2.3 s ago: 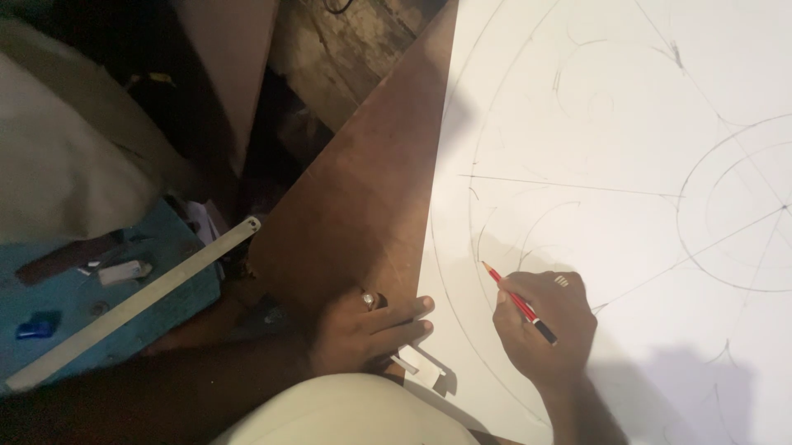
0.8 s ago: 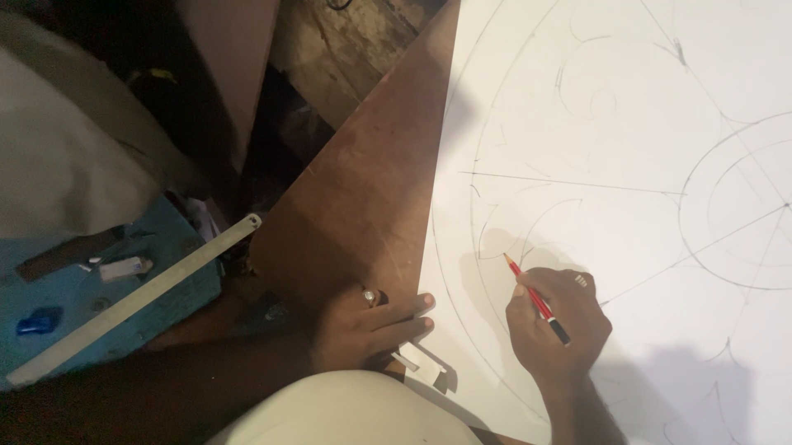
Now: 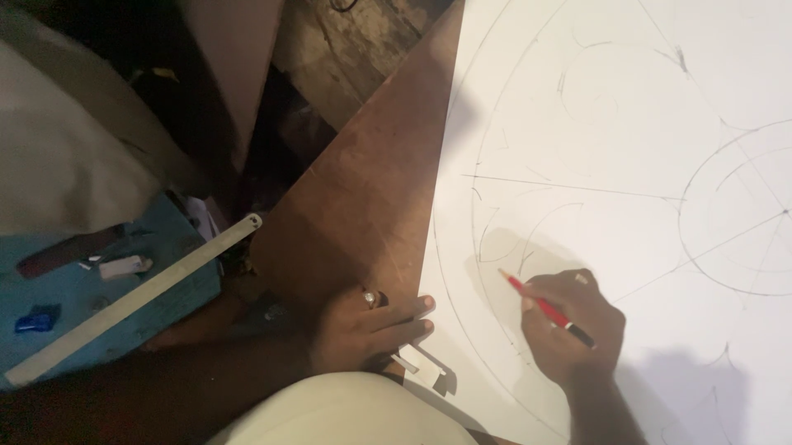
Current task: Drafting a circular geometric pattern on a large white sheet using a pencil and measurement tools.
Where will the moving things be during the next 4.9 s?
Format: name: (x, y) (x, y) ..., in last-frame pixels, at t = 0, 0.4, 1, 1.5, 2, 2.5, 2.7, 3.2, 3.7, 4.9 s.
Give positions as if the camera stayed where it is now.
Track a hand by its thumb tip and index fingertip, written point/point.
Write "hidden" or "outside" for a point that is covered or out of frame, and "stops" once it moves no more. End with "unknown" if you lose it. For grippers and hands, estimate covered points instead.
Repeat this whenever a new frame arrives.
red pencil with black end: (547, 309) (532, 303) (530, 300) (530, 305) (534, 310) (532, 314) (531, 314) (541, 309) (590, 236) (541, 254)
left hand: (403, 369)/(417, 327) (411, 355)/(418, 325) (408, 361)/(417, 323) (409, 358)/(418, 322) (407, 357)/(418, 323) (408, 342)/(417, 317) (406, 343)/(417, 318) (407, 342)/(419, 319) (407, 367)/(415, 325) (406, 370)/(411, 330)
right hand: (529, 296)/(530, 285) (519, 295)/(518, 284) (518, 293)/(517, 280) (518, 298)/(518, 289) (519, 305)/(517, 298) (517, 310)/(515, 298) (516, 310)/(514, 300) (523, 300)/(522, 292) (569, 227)/(572, 215) (530, 249)/(529, 237)

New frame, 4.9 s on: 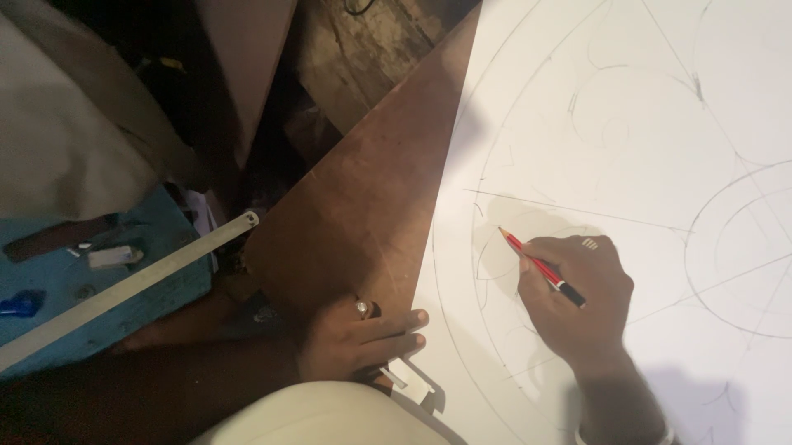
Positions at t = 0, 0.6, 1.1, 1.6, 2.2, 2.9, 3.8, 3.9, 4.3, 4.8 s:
red pencil with black end: (542, 267) (540, 265) (552, 258) (579, 260) (581, 263) (570, 263) (570, 261) (584, 263) (636, 254) (614, 279)
right hand: (531, 261)/(530, 248) (529, 259)/(528, 247) (538, 253)/(542, 240) (567, 252)/(569, 242) (567, 252)/(575, 246) (559, 253)/(567, 240) (562, 252)/(569, 239) (572, 252)/(582, 240) (616, 248)/(613, 233) (600, 271)/(606, 257)

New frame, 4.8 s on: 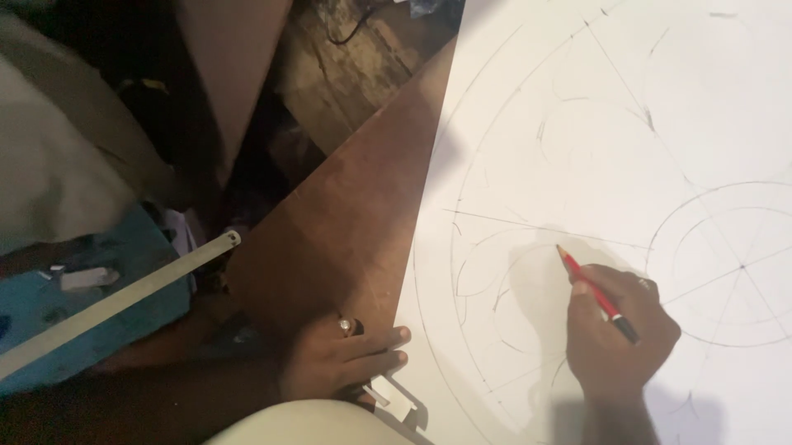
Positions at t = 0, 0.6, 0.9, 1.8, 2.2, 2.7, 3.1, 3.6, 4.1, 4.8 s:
red pencil with black end: (598, 294) (608, 288) (607, 287) (606, 282) (603, 281) (604, 283) (610, 279) (616, 280) (606, 282) (610, 281)
right hand: (584, 286)/(590, 273) (593, 285)/(593, 264) (590, 285)/(589, 264) (590, 277)/(589, 258) (590, 278)/(588, 258) (589, 278)/(587, 258) (596, 272)/(595, 259) (605, 274)/(604, 261) (592, 275)/(591, 263) (595, 275)/(593, 264)

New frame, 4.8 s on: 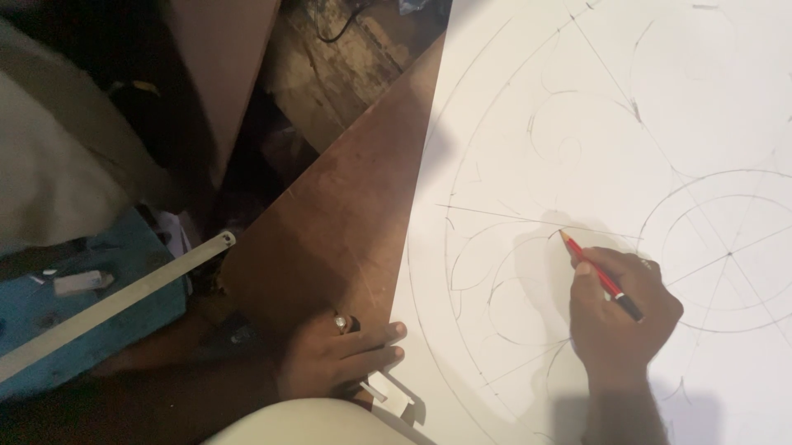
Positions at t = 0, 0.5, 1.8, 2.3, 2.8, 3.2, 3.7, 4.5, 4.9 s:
red pencil with black end: (601, 274) (640, 275) (590, 307) (629, 239) stops
small folded white paper template: (387, 393) (386, 392) (367, 218) (359, 223) stops
large white drawing sheet: (598, 222) (598, 222) (607, 244) (596, 244) stops
left hand: (376, 394)/(387, 352) (377, 396)/(389, 352) (338, 220)/(351, 178) (334, 226)/(349, 181) (333, 231)/(350, 185) (335, 223)/(352, 183) (336, 224)/(355, 182) (337, 228)/(352, 184) (338, 231)/(351, 186)
right hand: (587, 268)/(585, 258) (626, 266)/(619, 260) (578, 318)/(569, 285) (604, 241)/(596, 228) (606, 241)/(599, 228) (606, 243)/(601, 230) (603, 243)/(601, 229) stops

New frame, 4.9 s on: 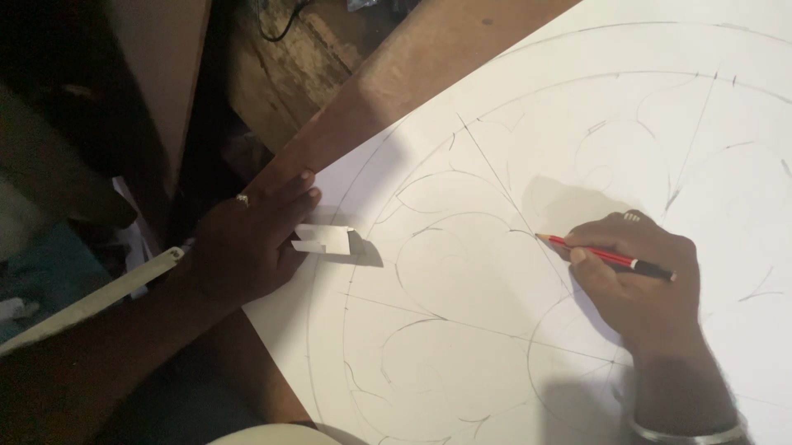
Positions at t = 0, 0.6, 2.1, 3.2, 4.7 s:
red pencil with black end: (605, 256) (605, 254) (604, 248) (609, 240) (588, 214)
right hand: (576, 254)/(573, 240) (577, 253)/(573, 238) (580, 247)/(576, 228) (584, 237)/(580, 218) (561, 224)/(554, 214)

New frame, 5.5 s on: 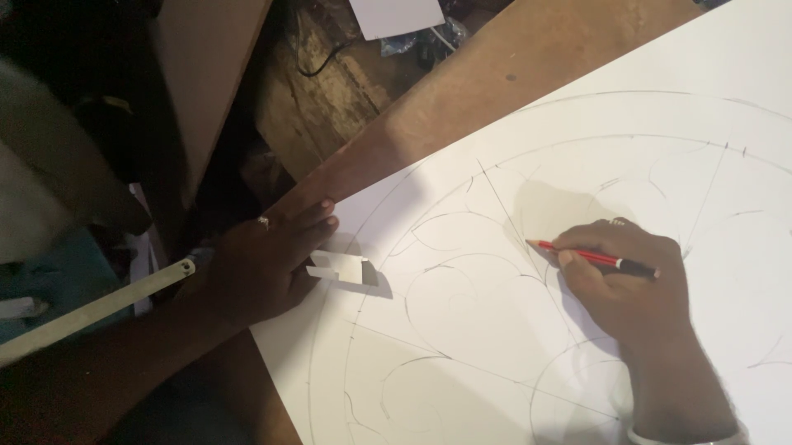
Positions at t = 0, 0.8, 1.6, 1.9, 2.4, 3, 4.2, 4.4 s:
red pencil with black end: (593, 257) (589, 254) (594, 255) (588, 249) (589, 242) (592, 244) (587, 244) (586, 241)
small folded white paper template: (337, 267) (338, 269) (336, 271) (337, 269) (337, 269) (335, 274) (333, 281) (333, 283)
left hand: (312, 267)/(330, 223) (314, 268)/(329, 223) (315, 266)/(331, 223) (314, 267)/(330, 223) (313, 274)/(331, 224) (312, 274)/(330, 222) (317, 284)/(328, 234) (318, 285)/(326, 233)
right hand: (566, 261)/(559, 249) (564, 257)/(560, 243) (570, 256)/(566, 242) (561, 248)/(558, 235) (565, 241)/(558, 228) (564, 246)/(560, 231) (562, 242)/(557, 229) (559, 241)/(556, 226)

